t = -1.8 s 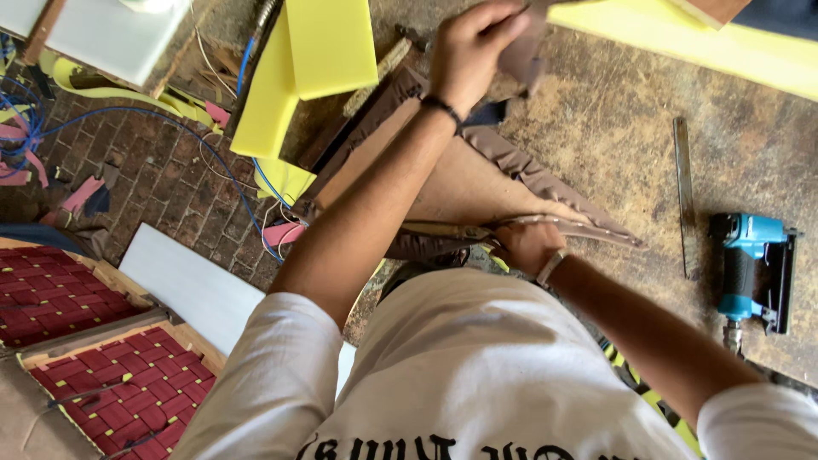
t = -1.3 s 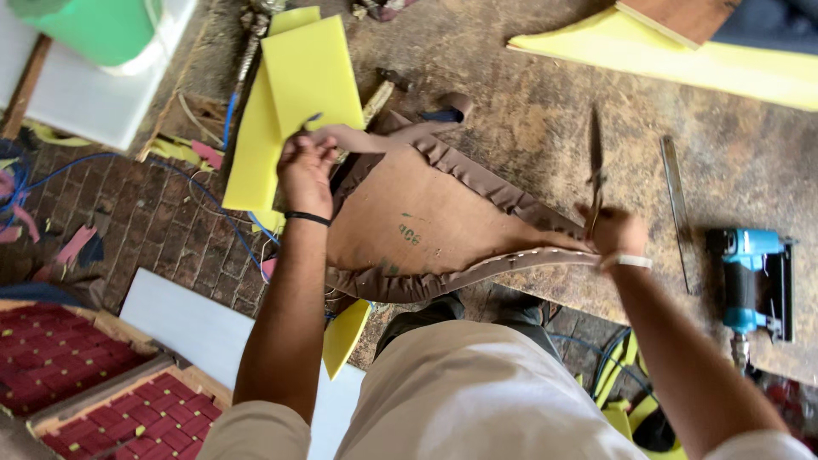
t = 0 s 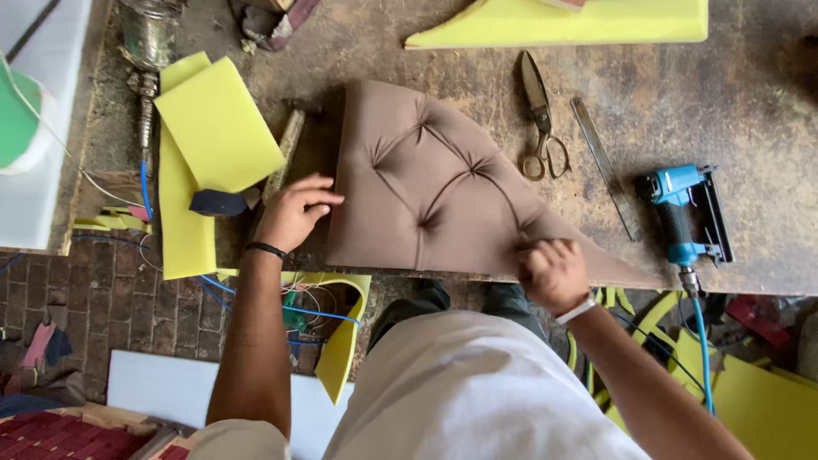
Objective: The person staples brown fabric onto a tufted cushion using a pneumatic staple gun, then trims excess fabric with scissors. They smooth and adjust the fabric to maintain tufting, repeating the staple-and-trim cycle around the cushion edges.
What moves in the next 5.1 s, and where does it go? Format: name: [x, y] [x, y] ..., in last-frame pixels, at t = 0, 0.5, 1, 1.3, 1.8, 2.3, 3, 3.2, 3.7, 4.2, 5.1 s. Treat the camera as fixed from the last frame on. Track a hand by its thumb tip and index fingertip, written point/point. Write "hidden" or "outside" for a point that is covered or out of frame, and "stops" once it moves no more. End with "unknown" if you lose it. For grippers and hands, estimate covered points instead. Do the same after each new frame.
left hand: [329, 208]/[341, 194] [418, 223]/[410, 215] [440, 227]/[436, 224] [433, 223]/[433, 217] [443, 175]/[446, 165] [442, 177]/[443, 173] [435, 186]/[444, 177] [440, 180]/[441, 180] [440, 188]/[444, 183] [432, 175]/[437, 169] [421, 176]/[423, 172]
right hand: [524, 268]/[525, 258] [499, 268]/[499, 262] [461, 216]/[460, 198] [459, 211]/[462, 200] [445, 182]/[458, 180] [456, 196]/[464, 188] [453, 195]/[464, 190] [452, 195]/[464, 190] [450, 197]/[465, 189] [449, 190]/[459, 187] [448, 198]/[454, 190]

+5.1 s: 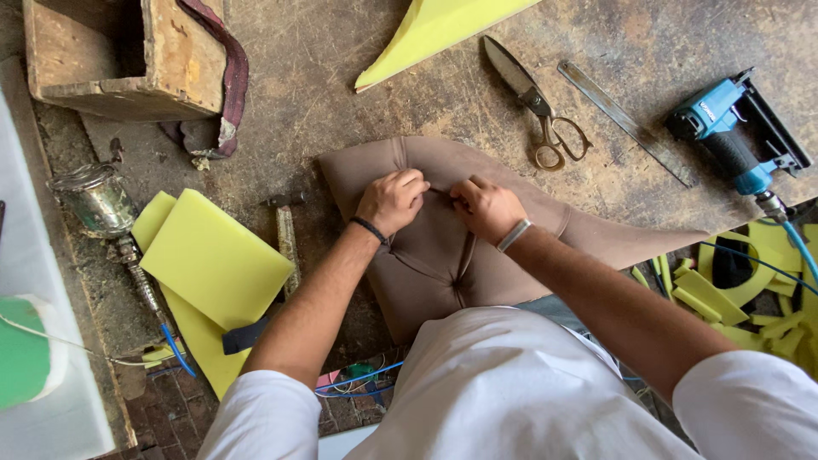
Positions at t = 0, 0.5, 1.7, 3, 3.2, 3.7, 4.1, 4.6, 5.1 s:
brown tufted cushion: [458, 235] [458, 235] [458, 235] [490, 226] [468, 208] [462, 196] [438, 225] stops
left hand: [420, 191]/[421, 187] [446, 246]/[452, 206] [400, 261]/[360, 241] [312, 135]/[326, 161] [311, 131]/[310, 126] [361, 197]/[359, 188] [387, 258]/[361, 236] [392, 276]/[363, 258] [406, 267]/[370, 251]
right hand: [458, 203]/[461, 191] [478, 224]/[464, 210] [487, 197]/[495, 146] [398, 202]/[406, 118] [385, 163]/[385, 99] [534, 175]/[555, 134] [525, 237]/[520, 184] [607, 259]/[607, 209] [617, 248]/[608, 214]

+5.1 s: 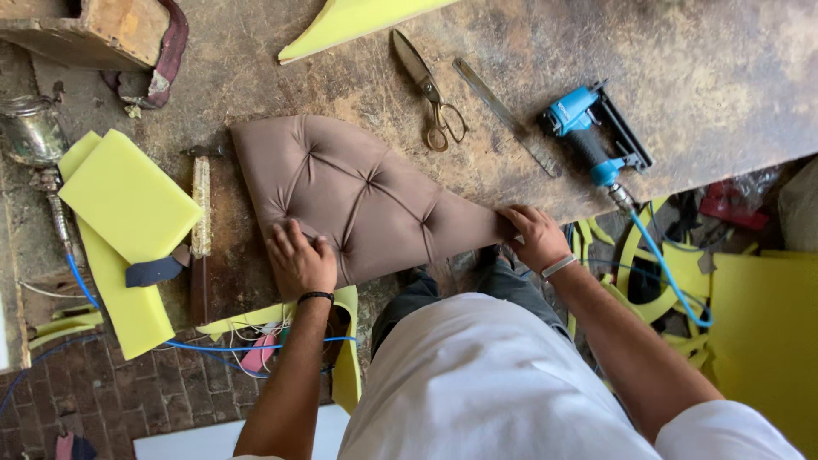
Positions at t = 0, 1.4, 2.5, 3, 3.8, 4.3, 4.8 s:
brown tufted cushion: [351, 202] [315, 182] [146, 203] [90, 213] outside outside outside
left hand: [322, 239]/[289, 219] [399, 257]/[390, 250] [324, 255]/[326, 244] [286, 234]/[289, 231] [234, 228]/[245, 218] [289, 198]/[301, 190] [401, 208]/[410, 204]
right hand: [508, 243]/[501, 210] [456, 218]/[447, 173] [355, 245]/[338, 200] [309, 243]/[290, 207] [231, 0]/outside [395, 175]/[410, 157] [520, 177]/[552, 149]

